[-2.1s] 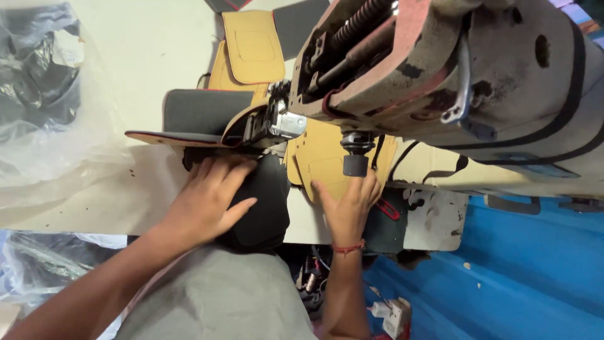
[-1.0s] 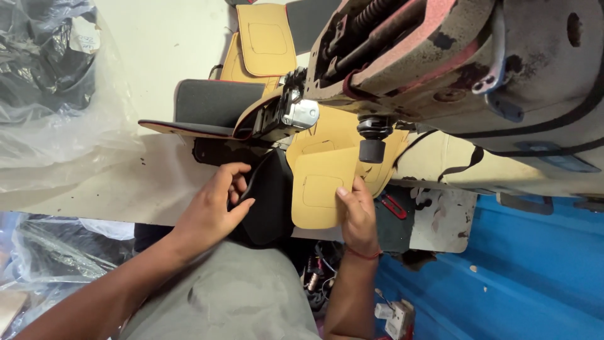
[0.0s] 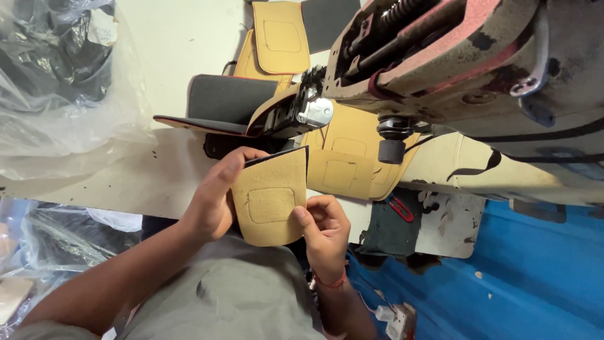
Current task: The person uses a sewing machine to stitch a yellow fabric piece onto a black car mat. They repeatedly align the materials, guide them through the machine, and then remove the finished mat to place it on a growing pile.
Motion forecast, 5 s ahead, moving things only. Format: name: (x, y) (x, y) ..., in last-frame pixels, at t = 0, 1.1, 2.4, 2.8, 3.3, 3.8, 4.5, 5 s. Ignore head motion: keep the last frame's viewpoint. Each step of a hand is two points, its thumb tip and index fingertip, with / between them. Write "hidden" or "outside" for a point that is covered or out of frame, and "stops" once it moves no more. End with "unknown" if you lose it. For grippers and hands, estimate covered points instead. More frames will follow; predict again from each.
yellow fabric piece: (271, 200) (265, 178) (265, 144) (263, 143) (262, 145) (260, 142) (266, 110) (273, 78)
left hand: (241, 161)/(266, 160) (252, 154)/(261, 143) (255, 111)/(263, 92) (254, 108)/(263, 90) (251, 157)/(254, 123) (247, 166)/(258, 145) (257, 129)/(269, 120) (265, 97)/(280, 85)
right hand: (300, 210)/(305, 205) (303, 176)/(297, 173) (506, 195)/(525, 195) (495, 196)/(513, 189) (292, 189)/(284, 189) (289, 188)/(281, 196) (297, 160)/(286, 167) (270, 196)/(265, 189)

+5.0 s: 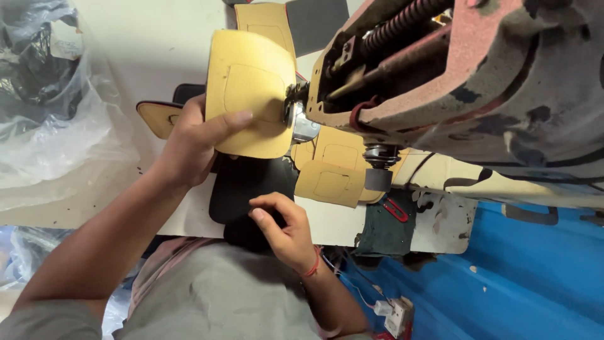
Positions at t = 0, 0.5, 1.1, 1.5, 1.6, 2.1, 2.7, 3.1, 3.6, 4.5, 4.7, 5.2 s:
yellow fabric piece: (251, 94) (245, 84) (230, 117) (232, 117) (234, 122) (237, 118) (240, 102) (233, 104) (237, 119) (237, 126) (239, 130) (245, 135)
left hand: (243, 115)/(260, 100) (243, 101)/(249, 92) (238, 141)/(248, 129) (243, 141)/(248, 134) (246, 142)/(251, 135) (249, 146)/(256, 141) (228, 122)/(241, 123) (224, 124)/(243, 128) (228, 145)/(252, 146) (232, 155)/(265, 179) (251, 227)/(270, 217) (231, 162)/(208, 130)
right hand: (259, 211)/(253, 204) (258, 211)/(255, 204) (259, 214)/(257, 207) (261, 213)/(258, 206) (262, 212)/(259, 205) (261, 211)/(259, 205) (261, 212)/(260, 204) (259, 213)/(257, 207) (266, 210)/(262, 204) (283, 195)/(275, 193) (293, 188)/(284, 182) (261, 196)/(253, 187)

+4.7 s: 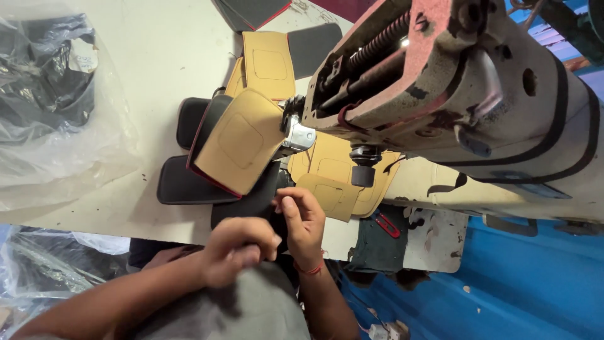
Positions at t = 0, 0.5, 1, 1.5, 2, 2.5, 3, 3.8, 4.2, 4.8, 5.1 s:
yellow fabric piece: (239, 142) (245, 147) (250, 139) (255, 103) (260, 82) (254, 99) stops
yellow fabric piece: (330, 195) (330, 195) (330, 195) (330, 195) (330, 195) (321, 196) (327, 234) (289, 278) (252, 230) (250, 227) (245, 220)
black mat piece: (250, 206) (250, 206) (250, 206) (250, 206) (250, 206) (250, 206) (253, 204) (257, 221) (263, 186) hidden hidden
left hand: (246, 229)/(263, 222) (231, 171)/(211, 142) (243, 172)/(229, 144) (245, 132)/(233, 103) (250, 112)/(239, 82) (264, 245)/(274, 216) (245, 207)/(236, 164) (249, 208)/(262, 197) (215, 196)/(256, 195) (242, 210)/(254, 199) (239, 201)/(248, 187)
right hand: (286, 199)/(278, 193) (256, 203)/(249, 195) (279, 189)/(269, 187) (382, 206)/(389, 200) (456, 209)/(483, 211) (328, 208)/(353, 191) (349, 243)/(357, 233) (304, 264)/(310, 240) (279, 229)/(286, 214) (278, 228)/(288, 216) (281, 213)/(279, 212)

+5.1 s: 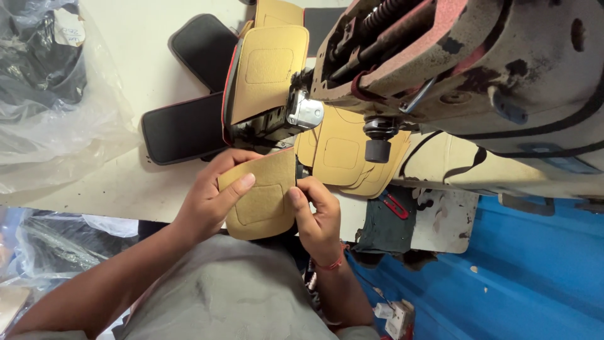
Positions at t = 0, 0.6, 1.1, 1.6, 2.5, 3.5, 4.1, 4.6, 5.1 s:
yellow fabric piece: (260, 196) (249, 179) (249, 167) (247, 153) (258, 148) (251, 127) (256, 94) (267, 70) (260, 92)
left hand: (250, 179)/(258, 164) (240, 164)/(245, 152) (243, 147)/(244, 145) (242, 133)/(240, 134) (251, 123)/(258, 110) (245, 154)/(260, 148) (253, 119)/(264, 106) (263, 94)/(271, 81) (251, 98)/(253, 93)
right hand: (293, 191)/(291, 190) (285, 180)/(278, 175) (287, 168)/(276, 170) (307, 168)/(313, 156) (299, 196)/(295, 183) (284, 180)/(267, 185) (301, 187)/(291, 186) (295, 202)/(292, 200) (303, 209)/(298, 206)

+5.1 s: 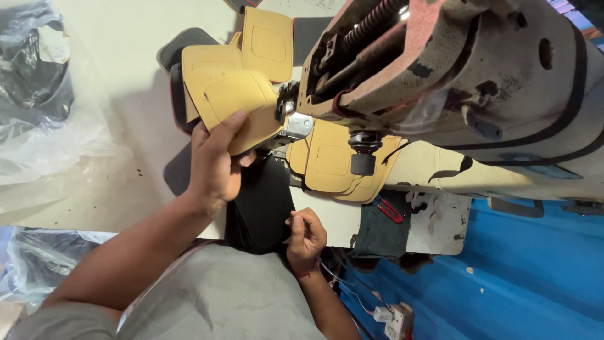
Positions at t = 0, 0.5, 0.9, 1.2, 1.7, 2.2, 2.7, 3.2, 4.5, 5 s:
yellow fabric piece: (243, 109) (242, 131) (228, 122) (229, 114) (229, 103) (222, 119) (227, 130) (246, 138) (244, 115) (244, 80)
left hand: (236, 114)/(238, 108) (234, 147)/(248, 139) (252, 145)/(249, 135) (254, 137)/(251, 130) (247, 119)/(254, 125) (232, 136)/(259, 150) (242, 145)/(271, 152) (260, 220)/(260, 219) (233, 152)/(220, 109) (233, 115)/(221, 70)
right hand: (295, 218)/(291, 216) (298, 220)/(293, 216) (296, 217)/(292, 215) (296, 217)/(292, 216) (295, 216)/(291, 213) (285, 220)/(284, 216) (284, 223)/(284, 219) (295, 221)/(293, 215) (279, 163)/(269, 169) (456, 199)/(466, 195)

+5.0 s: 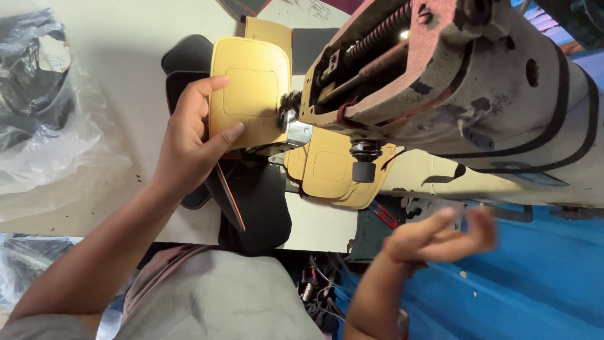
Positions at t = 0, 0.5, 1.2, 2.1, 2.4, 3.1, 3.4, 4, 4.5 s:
yellow fabric piece: (249, 93) (254, 83) (245, 88) (245, 88) (245, 88) (245, 88) (245, 88) (183, 98) hidden
black mat piece: hidden hidden (333, 246) (323, 238) (335, 243) (239, 157) (257, 184) (214, 137) (220, 147)
yellow fabric piece: (329, 165) (329, 165) (329, 165) (329, 165) (329, 165) (326, 171) (327, 172) (323, 205) (281, 218)
left hand: (238, 126)/(227, 83) (241, 115)/(233, 71) (248, 198)/(246, 168) (315, 238)/(325, 223) (317, 244)/(322, 234) (226, 161)/(229, 136) (242, 178)/(245, 143) (193, 140)/(173, 126) (203, 158)/(193, 140)
right hand: (451, 209)/(461, 205) (465, 204)/(483, 200) (300, 208)/(316, 196) (366, 228)/(358, 223) (339, 244)/(354, 224) (312, 180)/(358, 165) (320, 184)/(353, 174) (338, 211)/(348, 190) (303, 218)/(305, 199)

